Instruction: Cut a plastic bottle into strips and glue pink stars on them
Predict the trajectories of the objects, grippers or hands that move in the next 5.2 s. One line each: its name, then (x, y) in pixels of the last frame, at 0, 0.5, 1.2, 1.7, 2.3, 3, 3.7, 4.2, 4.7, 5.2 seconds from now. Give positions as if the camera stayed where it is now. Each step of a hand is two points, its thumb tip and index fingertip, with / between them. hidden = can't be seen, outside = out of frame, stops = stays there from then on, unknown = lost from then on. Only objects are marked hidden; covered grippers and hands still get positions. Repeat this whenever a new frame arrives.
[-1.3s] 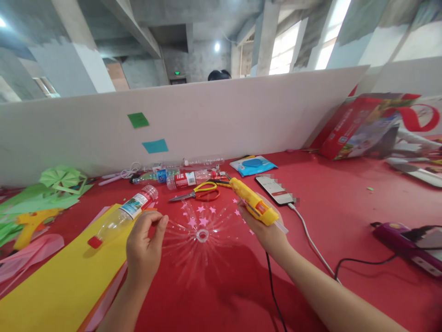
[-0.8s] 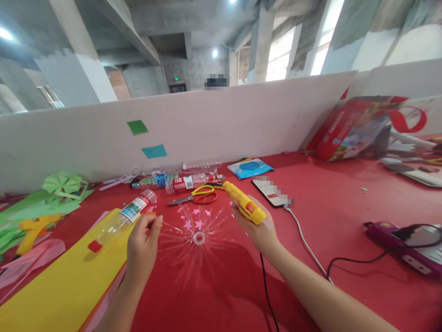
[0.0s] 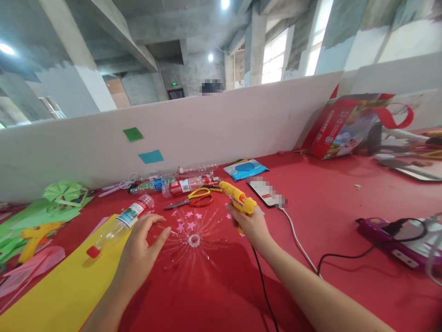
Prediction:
yellow hot glue gun with black cord: (238, 197) (228, 203) (219, 214) (227, 203) (199, 243) (203, 243) stops
clear bottle top cut into strips with pink stars: (194, 241) (194, 241) (202, 241) (192, 234) (174, 227) (196, 234) (192, 236) (185, 231) (189, 234) (191, 235)
left hand: (165, 226)/(162, 221) (167, 236)/(159, 222) (182, 234)/(179, 229) (184, 237)/(180, 239) (164, 229)/(160, 230) (179, 230)/(181, 233) (199, 246)/(195, 225) (191, 236)/(189, 223) (193, 239)/(194, 228) (195, 241)/(195, 228)
right hand: (227, 205)/(232, 213) (224, 220)/(223, 216) (216, 232)/(214, 226) (219, 216)/(221, 217) (210, 241)/(208, 235) (206, 234)/(208, 224) (201, 238)/(205, 231) (205, 233)/(208, 224) (222, 233)/(211, 229) (218, 235)/(210, 228)

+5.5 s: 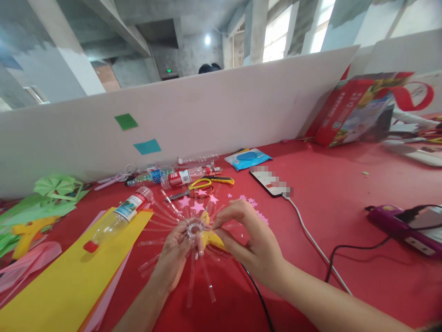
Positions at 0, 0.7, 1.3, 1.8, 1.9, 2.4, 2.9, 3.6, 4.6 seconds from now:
left hand: (198, 235)/(200, 223) (201, 238)/(203, 226) (197, 235)/(200, 222) (196, 231)/(197, 221) (196, 232)/(198, 221) (199, 236)/(199, 222) (199, 235)/(198, 223) (196, 233)/(190, 222) (196, 236)/(193, 224)
right hand: (221, 227)/(217, 226) (224, 229)/(221, 226) (223, 232)/(211, 231) (222, 232)/(212, 235) (222, 231)/(215, 237) (221, 238)/(211, 233) (223, 235)/(218, 232) (223, 229)/(221, 228) (220, 239)/(212, 247)

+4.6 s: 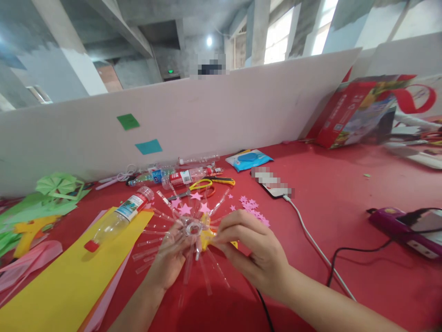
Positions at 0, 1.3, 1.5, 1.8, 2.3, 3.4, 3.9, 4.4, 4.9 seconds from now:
left hand: (197, 237)/(194, 224) (193, 235)/(194, 228) (194, 234)/(194, 227) (195, 237)/(201, 231) (194, 236)/(197, 230) (189, 232)/(193, 227) (192, 232)/(196, 229) (194, 231)/(193, 231) (194, 233)/(192, 232)
right hand: (222, 240)/(214, 247) (234, 226)/(224, 227) (233, 216)/(225, 209) (227, 224)/(226, 220) (224, 232)/(215, 226) (219, 238)/(213, 222) (211, 249)/(204, 257) (211, 246)/(203, 247) (210, 247)/(201, 247)

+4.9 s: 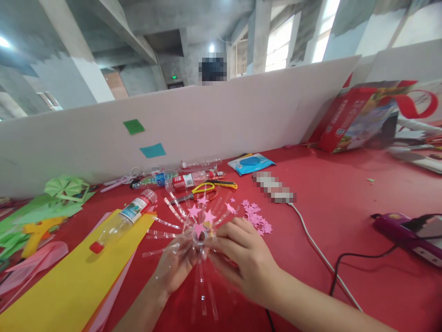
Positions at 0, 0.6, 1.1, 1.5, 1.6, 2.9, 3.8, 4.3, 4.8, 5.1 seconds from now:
clear bottle top cut into strips with pink stars: (201, 236) (201, 234) (200, 233) (197, 232) (197, 232) (201, 236) (201, 234) (196, 230) (178, 218) (187, 221)
left hand: (197, 235)/(196, 234) (197, 232)/(197, 233) (196, 232)/(196, 231) (194, 231)/(195, 231) (194, 230)/(194, 231) (197, 232)/(198, 232) (196, 233)/(196, 229) (191, 231)/(193, 225) (173, 221)/(173, 216) (185, 224)/(184, 216)
right hand: (213, 250)/(205, 249) (207, 249)/(207, 259) (213, 250)/(207, 246) (213, 255)/(207, 257) (213, 255)/(207, 258) (218, 252)/(206, 250) (221, 248)/(213, 234) (227, 237)/(225, 228) (210, 250)/(211, 241) (203, 236)/(204, 219)

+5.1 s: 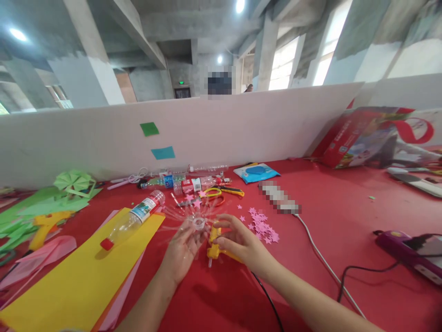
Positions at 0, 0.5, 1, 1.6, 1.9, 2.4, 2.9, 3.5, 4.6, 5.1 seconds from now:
yellow hot glue gun with black cord: (215, 244) (215, 244) (215, 244) (215, 244) (215, 244) (215, 244) (215, 244) (215, 244) (240, 208) (237, 237)
small pink star: hidden hidden hidden hidden (250, 227) hidden hidden (219, 254) (187, 224) (197, 229)
left hand: (197, 226)/(196, 219) (173, 223)/(178, 209) (178, 221)/(176, 220) (174, 218)/(170, 207) (214, 257)/(218, 252) (218, 247)/(216, 264) (220, 251)/(216, 269) (215, 256)/(217, 272) (185, 227)/(189, 234) (196, 231)/(196, 242)
right hand: (218, 240)/(217, 223) (218, 228)/(209, 220) (232, 216)/(221, 207) (243, 220)/(244, 224) (239, 218)/(238, 222) (224, 251)/(217, 252) (230, 258)/(216, 254) (227, 250)/(222, 255) (249, 224)/(245, 214) (235, 249)/(228, 256)

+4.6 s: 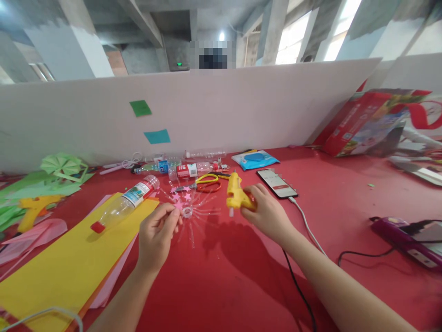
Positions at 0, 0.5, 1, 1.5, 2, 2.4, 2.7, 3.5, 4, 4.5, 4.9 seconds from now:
yellow hot glue gun with black cord: (235, 193) (231, 221) (233, 220) (233, 221) (233, 221) (234, 223) (235, 225) (221, 223) hidden hidden hidden
small pink star: (179, 207) (190, 213) (191, 213) (191, 213) (190, 212) (190, 211) (189, 211) (188, 211) (188, 216) (188, 211) (191, 212)
left hand: (177, 210)/(181, 218) (189, 215)/(189, 226) (189, 216)/(190, 226) (189, 215)/(190, 227) (188, 216)/(189, 227) (188, 216)/(189, 227) (188, 222)/(191, 229) (184, 216)/(183, 227) (182, 213)/(181, 231) (184, 209)/(188, 209) (189, 216)/(194, 210)
right hand: (245, 209)/(241, 199) (228, 232)/(220, 240) (226, 229)/(224, 239) (225, 229)/(236, 245) (224, 229)/(229, 246) unknown

